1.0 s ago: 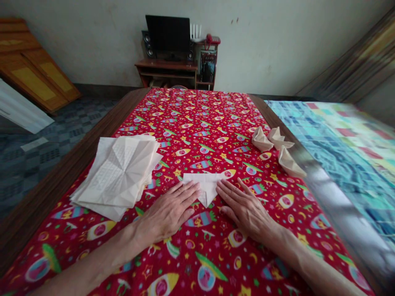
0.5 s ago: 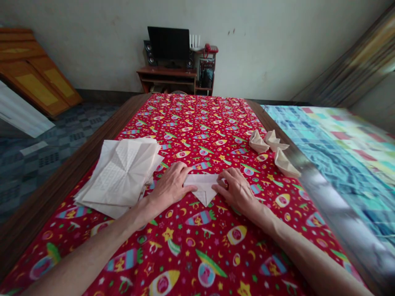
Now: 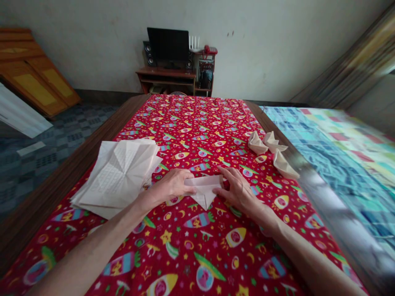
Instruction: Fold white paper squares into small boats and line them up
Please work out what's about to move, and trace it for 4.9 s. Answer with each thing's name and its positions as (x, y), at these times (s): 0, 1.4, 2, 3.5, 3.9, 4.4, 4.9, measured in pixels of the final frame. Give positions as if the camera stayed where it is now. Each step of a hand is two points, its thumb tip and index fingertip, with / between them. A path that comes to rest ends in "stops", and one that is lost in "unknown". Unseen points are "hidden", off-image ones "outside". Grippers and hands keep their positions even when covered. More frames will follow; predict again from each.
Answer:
white folded origami paper: (204, 188) (203, 181) (203, 181) (204, 181) (204, 181) (209, 182) (201, 180)
left hand: (195, 190)/(190, 185) (187, 182)/(183, 188) (186, 183)/(191, 169) (174, 201)/(195, 187) (184, 199)/(196, 188) (210, 190)/(213, 175) (183, 165)/(187, 156)
right hand: (216, 188)/(216, 168) (221, 184)/(225, 191) (220, 182)/(226, 189) (223, 203)/(215, 188) (223, 201)/(215, 190) (224, 201)/(215, 190) (211, 188)/(206, 185)

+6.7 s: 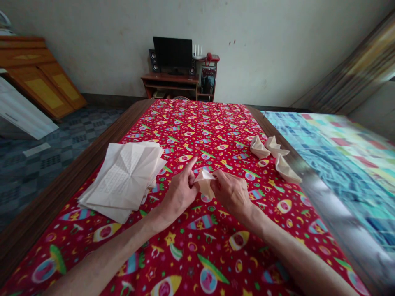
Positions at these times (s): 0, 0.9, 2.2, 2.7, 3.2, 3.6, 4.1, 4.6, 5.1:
white folded origami paper: (205, 182) (207, 184) (206, 191) stops
left hand: (196, 182)/(197, 158) (199, 184)/(205, 168) (202, 197)/(202, 200) (198, 190)/(198, 192) (202, 200)/(209, 182) (203, 200)/(211, 184) (191, 204)/(201, 190) (199, 192)/(201, 194) (197, 188)/(194, 191)
right hand: (215, 179)/(215, 182) (215, 183)/(205, 174) (215, 195)/(209, 193) (214, 193)/(212, 195) (213, 197)/(209, 192) (215, 201)/(206, 187) (221, 202)/(212, 192) (216, 197)/(212, 194) (215, 188)/(218, 193)

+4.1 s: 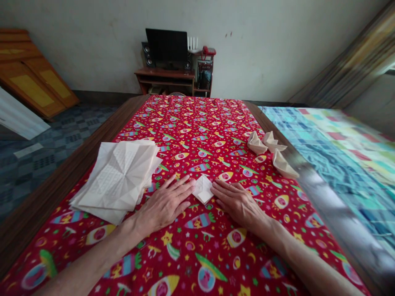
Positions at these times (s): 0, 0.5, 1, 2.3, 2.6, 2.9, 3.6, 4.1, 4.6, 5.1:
white folded origami paper: (203, 189) (204, 188) (203, 189) (204, 189) (203, 185) (203, 188) (204, 187) (210, 181) (202, 187) (202, 186)
left hand: (188, 202)/(199, 188) (196, 190)/(198, 192) (194, 185)/(191, 189) (200, 202)/(208, 188) (200, 203)/(207, 189) (192, 200)/(198, 187) (197, 181)/(194, 188) (205, 185)/(201, 165) (194, 184)/(197, 174) (189, 200)/(201, 200)
right hand: (218, 199)/(209, 190) (213, 195)/(209, 192) (213, 186)/(215, 190) (212, 183)/(215, 187) (211, 200)/(200, 193) (222, 200)/(209, 194) (205, 195)/(205, 183) (211, 175)/(211, 179) (212, 185)/(210, 187) (213, 187)/(210, 189)

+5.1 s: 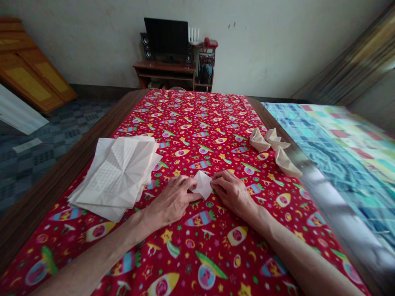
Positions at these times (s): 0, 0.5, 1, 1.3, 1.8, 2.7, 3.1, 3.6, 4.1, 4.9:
white folded origami paper: (202, 184) (202, 185) (202, 183) (201, 179) (199, 179) (201, 177) (202, 178) (202, 179) (198, 180) (197, 178)
left hand: (189, 198)/(202, 198) (195, 198)/(198, 187) (194, 193)/(195, 193) (194, 186)/(194, 189) (192, 182)/(187, 186) (193, 193)/(206, 184) (191, 194)/(203, 185) (185, 196)/(192, 189) (181, 186)/(190, 186) (188, 185)/(192, 183)
right hand: (213, 185)/(211, 187) (213, 195)/(206, 192) (212, 194)/(205, 190) (210, 184)/(208, 186) (208, 178)/(212, 183) (210, 179)/(211, 181) (211, 191)/(207, 187) (218, 188)/(211, 183) (204, 187)/(204, 183) (205, 182)/(203, 182)

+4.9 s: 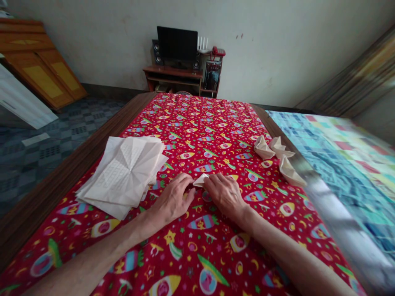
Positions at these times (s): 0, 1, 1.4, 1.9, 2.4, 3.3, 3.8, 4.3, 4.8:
white folded origami paper: (201, 181) (203, 187) (205, 190) (206, 191) (205, 191) (205, 191) (204, 191) (206, 186) (204, 185)
left hand: (193, 188)/(196, 185) (196, 184)/(206, 171) (203, 192)/(207, 189) (200, 195)/(200, 198) (200, 188)/(195, 192) (197, 191)/(191, 189) (197, 191)/(190, 190) (202, 188)/(198, 190) (200, 187)/(197, 187)
right hand: (209, 186)/(207, 185) (209, 186)/(207, 186) (213, 192)/(207, 190) (215, 193)/(212, 194) (211, 188)/(214, 193) (208, 190)/(216, 190) (210, 189)/(213, 189) (207, 190)/(211, 196) (211, 186)/(209, 185)

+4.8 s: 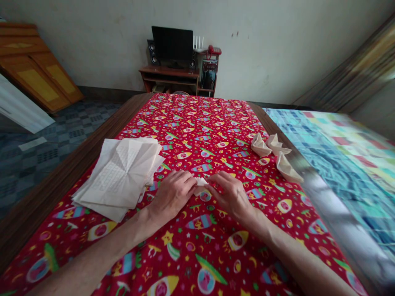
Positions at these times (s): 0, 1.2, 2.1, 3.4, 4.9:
left hand: (197, 186)/(195, 187) (191, 184)/(191, 189) (195, 185)/(188, 182) (201, 182)/(201, 182) (193, 190)/(206, 179)
right hand: (208, 185)/(206, 184) (205, 186)/(206, 188) (202, 185)/(208, 185) (204, 183)/(202, 185) (217, 174)/(217, 178)

